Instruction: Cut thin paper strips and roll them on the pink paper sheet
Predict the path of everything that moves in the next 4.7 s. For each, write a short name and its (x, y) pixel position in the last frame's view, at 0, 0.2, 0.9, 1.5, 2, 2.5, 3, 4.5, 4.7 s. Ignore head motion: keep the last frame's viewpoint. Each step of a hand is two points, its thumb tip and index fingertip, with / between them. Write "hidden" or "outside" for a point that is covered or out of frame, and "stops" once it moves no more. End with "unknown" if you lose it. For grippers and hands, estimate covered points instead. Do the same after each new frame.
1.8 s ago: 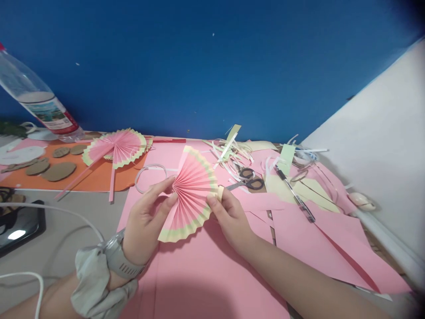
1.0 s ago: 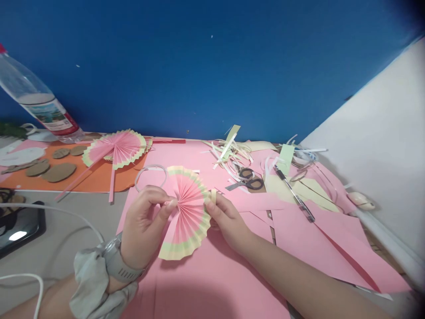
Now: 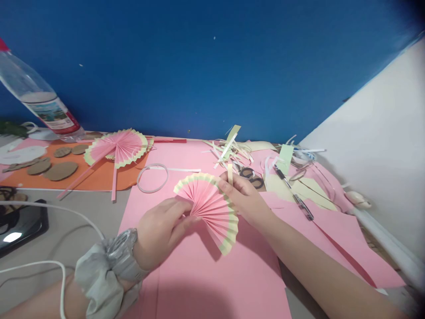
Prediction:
pink pleated paper fan with yellow rim, no handles: (209, 206) (207, 207) (201, 202) (190, 187) (190, 187) (194, 191) (201, 186) (201, 193) (200, 191)
thin pale yellow paper strip: (230, 174) (228, 177) (229, 179) (232, 172) (222, 186) hidden hidden hidden hidden
left hand: (196, 216)/(193, 214) (196, 224)/(196, 215) (187, 215)/(190, 216) (182, 202)/(181, 208) (181, 203)/(182, 207) (182, 202)/(182, 202) (186, 207)/(191, 192) (183, 197)/(179, 177) (185, 198)/(176, 185)
right hand: (217, 179)/(225, 192) (216, 180)/(222, 193) (219, 183)/(222, 197) (231, 170)/(221, 180) (213, 189)/(216, 203) (191, 217)/(188, 222) (197, 204)/(191, 203) (198, 212)/(194, 226) (197, 211)/(195, 223)

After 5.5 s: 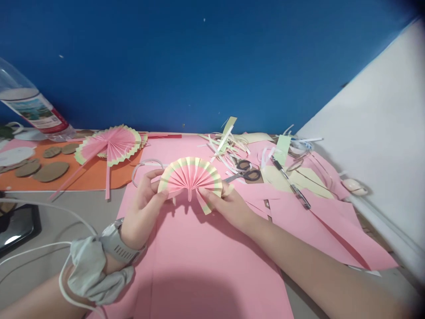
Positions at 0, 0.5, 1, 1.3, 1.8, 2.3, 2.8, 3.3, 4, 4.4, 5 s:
pink pleated paper fan with yellow rim, no handles: (191, 179) (188, 171) stops
thin pale yellow paper strip: hidden (235, 176) (242, 161) (225, 161) (202, 182) (191, 209) (190, 207) (185, 195) (184, 193) (185, 196) (190, 203)
left hand: (169, 187)/(167, 173) (163, 177)/(166, 175) (172, 181)/(161, 164) (168, 191)/(171, 182) (183, 204)/(189, 193) (187, 203)/(187, 212) (187, 204)/(190, 221) (183, 200)/(188, 215) (185, 198)/(188, 213) (185, 199)/(190, 213) (189, 209)/(195, 220)
right hand: (201, 191)/(206, 203) (209, 178)/(210, 178) (221, 164)/(221, 159) (219, 167)/(217, 170) (203, 187)/(198, 204) (191, 208)/(183, 229) (197, 214)/(188, 191) (196, 213)/(185, 197) (197, 212)/(185, 196) (197, 209)/(186, 198) (201, 205)/(191, 207)

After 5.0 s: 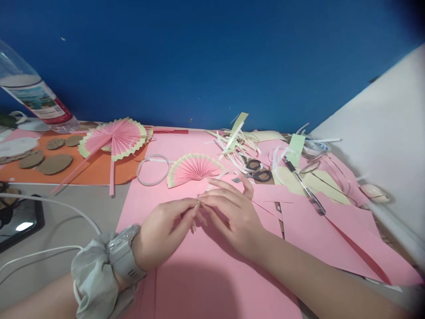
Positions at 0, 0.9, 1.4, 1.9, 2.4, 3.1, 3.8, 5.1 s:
thin pale yellow paper strip: (199, 202) (208, 203) (206, 203) (391, 218) hidden (190, 235) (183, 232) (183, 232)
left hand: (198, 208)/(203, 221) (195, 212)/(202, 221) (195, 211)/(204, 220) (203, 231)/(211, 211) (204, 274)/(232, 263) outside/(211, 272) (188, 288)/(198, 263) (193, 294)/(196, 266)
right hand: (210, 205)/(199, 206) (393, 126)/outside (219, 202)/(205, 194) (342, 150)/(349, 178) (299, 207)/(308, 223) (191, 233)/(196, 238) (191, 229)/(197, 237) (191, 227)/(198, 236)

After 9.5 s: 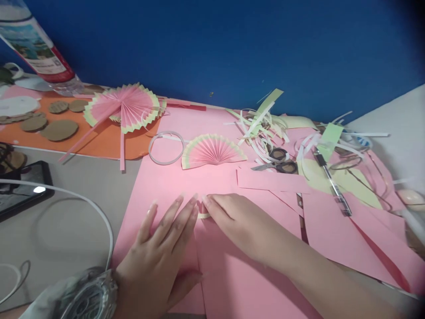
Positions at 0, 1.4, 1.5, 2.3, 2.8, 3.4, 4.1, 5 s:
thin pale yellow paper strip: (205, 215) (214, 218) (216, 217) (209, 214) (212, 214) stops
left hand: (203, 267)/(200, 211) (211, 281)/(202, 214) (211, 280)/(202, 213) (207, 269)/(201, 213) (203, 265)/(209, 220) (204, 265)/(209, 219) (208, 268)/(209, 220) (212, 275)/(216, 223)
right hand: (206, 198)/(216, 224) (227, 218)/(242, 229) (229, 214)/(242, 227) (229, 209)/(241, 220) (226, 208)/(239, 219) (226, 207)/(234, 219) (228, 209)/(232, 220) (227, 213)/(240, 225)

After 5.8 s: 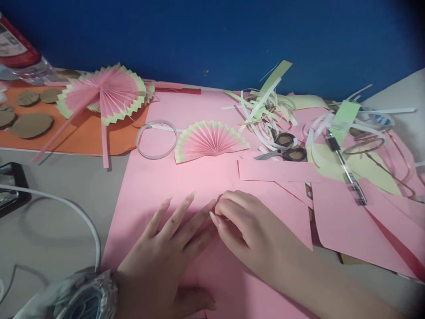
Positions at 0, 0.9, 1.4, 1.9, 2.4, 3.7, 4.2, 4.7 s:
thin pale yellow paper strip: (212, 215) (206, 230) (203, 233) (212, 224) (224, 233) (215, 223) (216, 220) (216, 218)
left hand: (213, 286)/(221, 226) (214, 292)/(220, 221) (212, 291)/(222, 221) (212, 296)/(215, 231) (203, 309)/(212, 239) (209, 318)/(211, 242) (210, 316)/(214, 244) (209, 314)/(211, 244)
right hand: (219, 215)/(218, 227) (212, 226)/(219, 242) (207, 224)/(214, 243) (216, 220)/(229, 233) (229, 231)/(245, 249) (215, 224)/(230, 242) (236, 218)/(252, 237) (240, 211)/(247, 226)

